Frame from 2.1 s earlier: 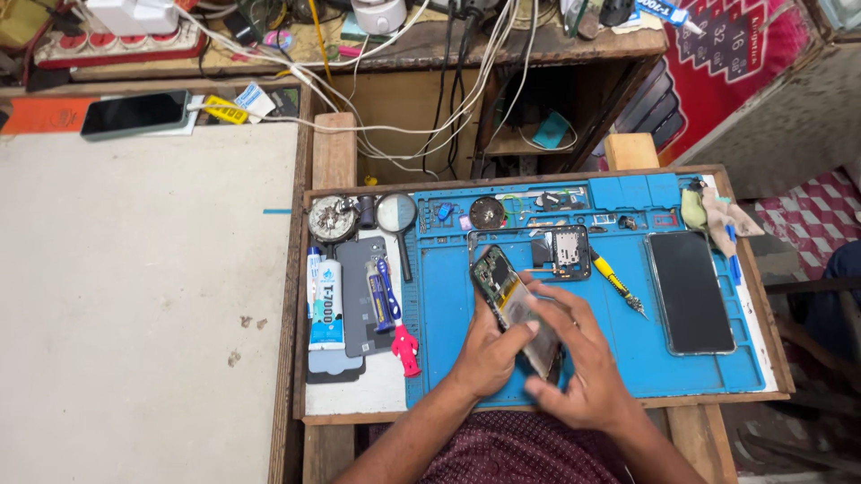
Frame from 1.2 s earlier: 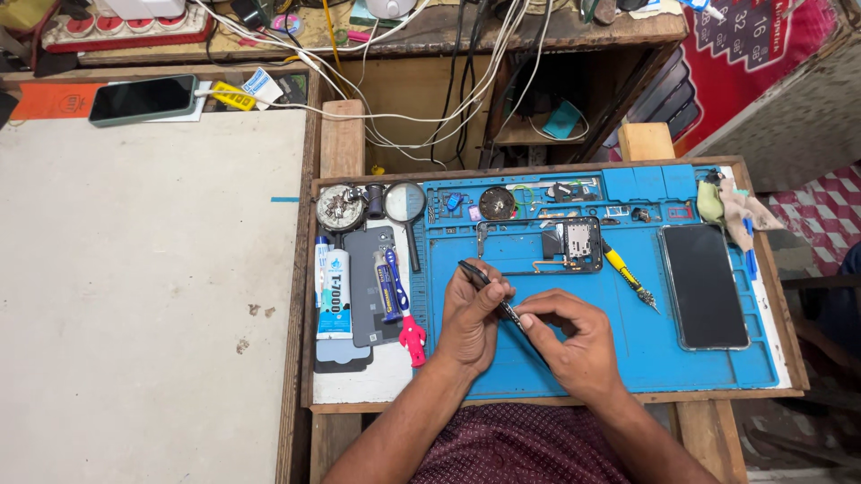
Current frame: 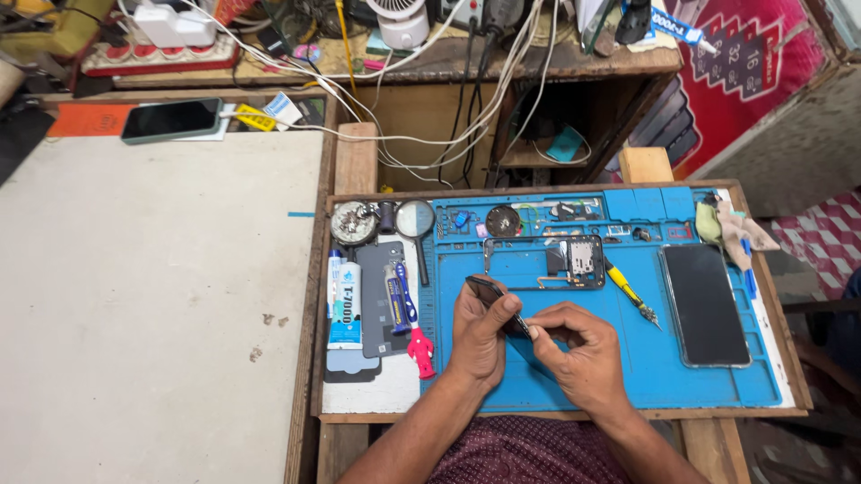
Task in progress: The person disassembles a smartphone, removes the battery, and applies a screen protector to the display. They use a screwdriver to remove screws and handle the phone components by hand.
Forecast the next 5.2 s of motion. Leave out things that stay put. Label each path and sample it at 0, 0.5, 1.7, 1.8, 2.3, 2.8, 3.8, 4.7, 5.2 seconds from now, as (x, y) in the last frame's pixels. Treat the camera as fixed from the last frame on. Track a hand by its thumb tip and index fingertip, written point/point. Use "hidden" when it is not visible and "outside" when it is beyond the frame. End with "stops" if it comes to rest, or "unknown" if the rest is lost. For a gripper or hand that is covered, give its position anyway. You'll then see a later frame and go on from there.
black Oppo smartphone with back removed: (506, 312) (500, 312) (501, 312) (500, 313) (501, 311) (502, 312) (534, 321) (520, 324) (514, 322)
left hand: (514, 297)/(495, 288) (514, 299)/(494, 291) (521, 303)/(501, 286) (521, 303)/(501, 286) (522, 302)/(502, 286) (522, 302)/(503, 287) (479, 276)/(507, 285) (463, 277)/(539, 276) (458, 275)/(535, 277)
right hand: (533, 330)/(530, 322) (532, 331)/(529, 325) (538, 331)/(535, 324) (538, 331)/(535, 324) (538, 331)/(535, 325) (539, 328)/(534, 322) (575, 342)/(564, 331) (560, 345)/(548, 338) (555, 343)/(539, 334)

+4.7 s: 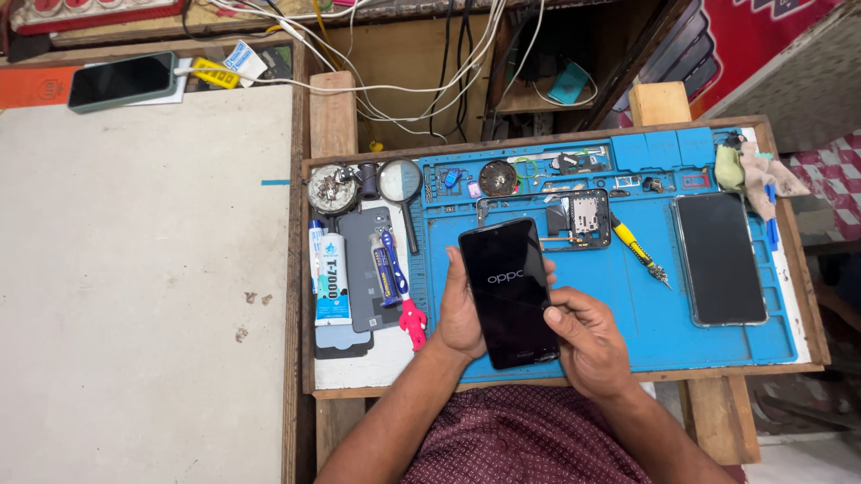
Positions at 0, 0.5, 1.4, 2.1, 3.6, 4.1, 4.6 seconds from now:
black Oppo smartphone with back removed: (510, 293) (503, 292) (501, 291) (501, 293) (504, 292) (498, 278) (511, 296)
white phone battery with yellow edges: hidden hidden hidden hidden hidden (503, 295) (512, 313)
left hand: (445, 247)/(528, 242) (439, 246)/(524, 244) (440, 239)/(521, 245) (445, 247)/(525, 253) (449, 238)/(524, 244) (443, 255)/(521, 221) (464, 260)/(544, 258)
right hand: (553, 312)/(540, 306) (548, 311)/(531, 301) (553, 304)/(526, 299) (547, 305)/(522, 305) (540, 310)/(522, 301) (499, 342)/(515, 302) (539, 277)/(543, 262)

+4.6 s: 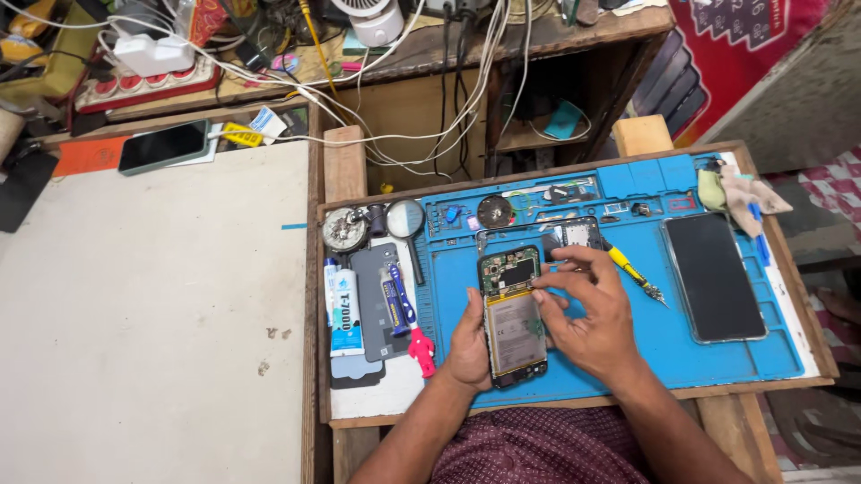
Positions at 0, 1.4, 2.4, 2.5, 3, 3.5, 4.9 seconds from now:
black Oppo smartphone with back removed: (513, 316) (503, 306) (484, 305) (485, 308) (496, 302) (488, 304) (503, 312)
white phone battery with yellow edges: (515, 332) (519, 321) (587, 331) (584, 328) (595, 323) stops
left hand: (467, 284)/(542, 280) (456, 276)/(528, 258) (428, 280)/(499, 252) (432, 278)/(506, 253) (454, 293)/(510, 258) (444, 289)/(506, 257) (453, 275)/(531, 266)
right hand: (537, 296)/(539, 282) (528, 328)/(544, 305) (599, 326)/(610, 311) (596, 327)/(609, 309) (484, 331)/(496, 315) (502, 314)/(506, 321) (544, 293)/(553, 289)

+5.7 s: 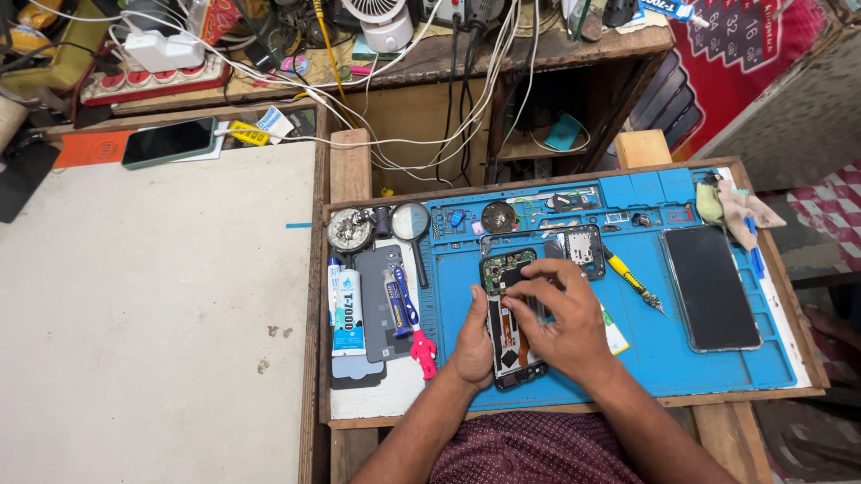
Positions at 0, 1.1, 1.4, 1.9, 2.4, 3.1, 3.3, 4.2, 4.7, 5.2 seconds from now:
black Oppo smartphone with back removed: (514, 317) (515, 318) (513, 318) (496, 307) (516, 296) (465, 304) (458, 320) (550, 295) stops
left hand: (472, 286)/(534, 287) (471, 287)/(530, 291) (470, 288)/(530, 289) (446, 275)/(512, 260) (489, 296)/(489, 264) (411, 283)/(477, 251) (414, 303)/(469, 270) (530, 289)/(572, 309) (541, 280)/(571, 291) (534, 276)/(566, 287)
right hand: (509, 304)/(515, 289) (511, 319)/(517, 310) (508, 305)/(510, 288) (521, 391)/(523, 376) (542, 353)/(556, 324) (526, 352)/(526, 325) (602, 319)/(613, 295) (366, 390)/(366, 334) (344, 393)/(342, 358) (355, 382)/(358, 378)

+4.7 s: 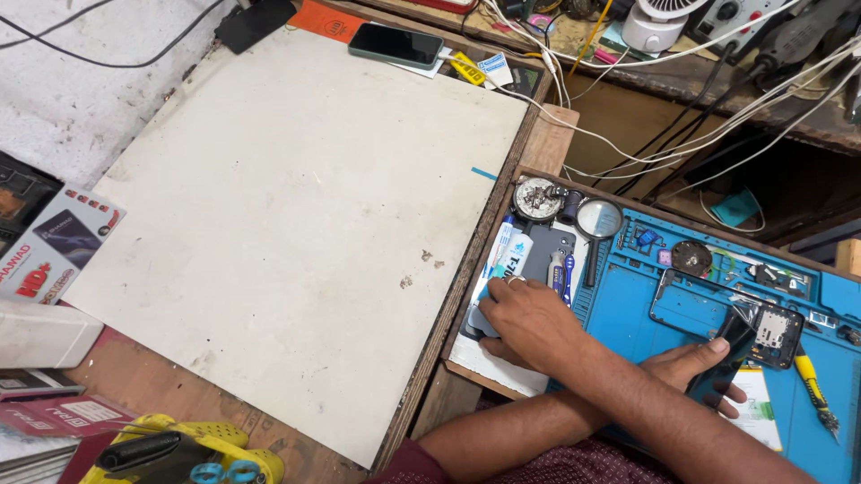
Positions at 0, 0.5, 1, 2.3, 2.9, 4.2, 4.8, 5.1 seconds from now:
black Oppo smartphone with back removed: (718, 360) (721, 361) (718, 360) (714, 371) (711, 378) (703, 372) (696, 384) (703, 391)
thin card, black printed front and pale blue back: (483, 319) (492, 318) (489, 313) outside outside (837, 380) (782, 443) (844, 362)
left hand: (723, 343)/(737, 368) (722, 337)/(740, 363) (717, 337)/(738, 368) (685, 317)/(756, 338) (677, 314)/(762, 348) (669, 323)/(739, 347) (678, 329)/(738, 371) (685, 334)/(747, 371)
right hand: (488, 347)/(499, 315) (506, 344)/(510, 342) (528, 335)/(541, 329) (820, 376)/(829, 363) (804, 344)/(796, 346) (776, 348)/(793, 338) (790, 370)/(814, 345) (765, 349)/(782, 335)

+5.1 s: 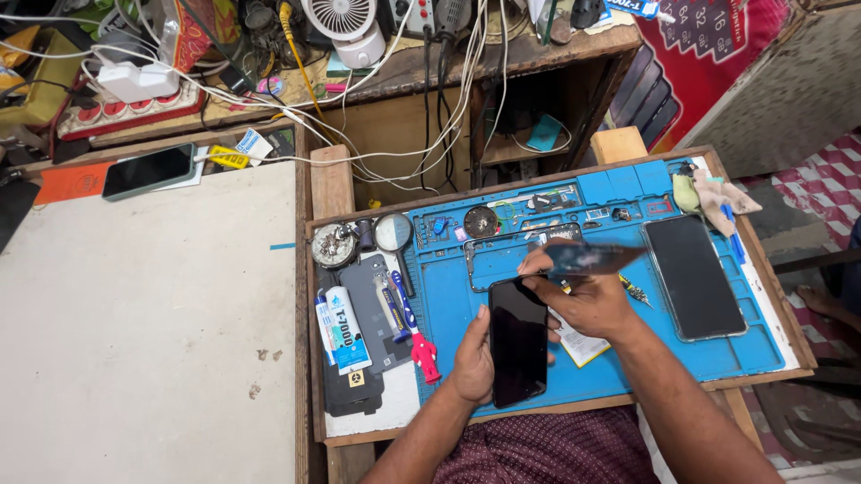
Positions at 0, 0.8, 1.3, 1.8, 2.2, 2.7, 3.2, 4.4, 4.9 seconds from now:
black Oppo smartphone with back removed: (518, 342) (519, 342) (525, 353) (528, 352) (528, 351) (529, 352) (527, 361) (534, 361) (534, 366)
thin card, black printed front and pale blue back: (587, 259) (558, 288) (544, 277) (568, 267) (562, 261) (569, 244) (540, 331) (560, 304) (583, 326)
left hand: (481, 304)/(540, 304) (480, 302)/(541, 308) (491, 307)/(554, 322) (491, 308)/(554, 320) (489, 307)/(554, 319) (490, 308)/(555, 320) (490, 309)/(546, 314) (503, 316)/(565, 335) (506, 316)/(566, 337)
right hand: (525, 286)/(523, 271) (522, 290)/(520, 273) (526, 292)/(519, 280) (530, 289)/(527, 276) (531, 291)/(527, 276) (536, 291)/(532, 276) (527, 315)/(527, 285) (541, 321)/(536, 293) (551, 321)/(543, 296)

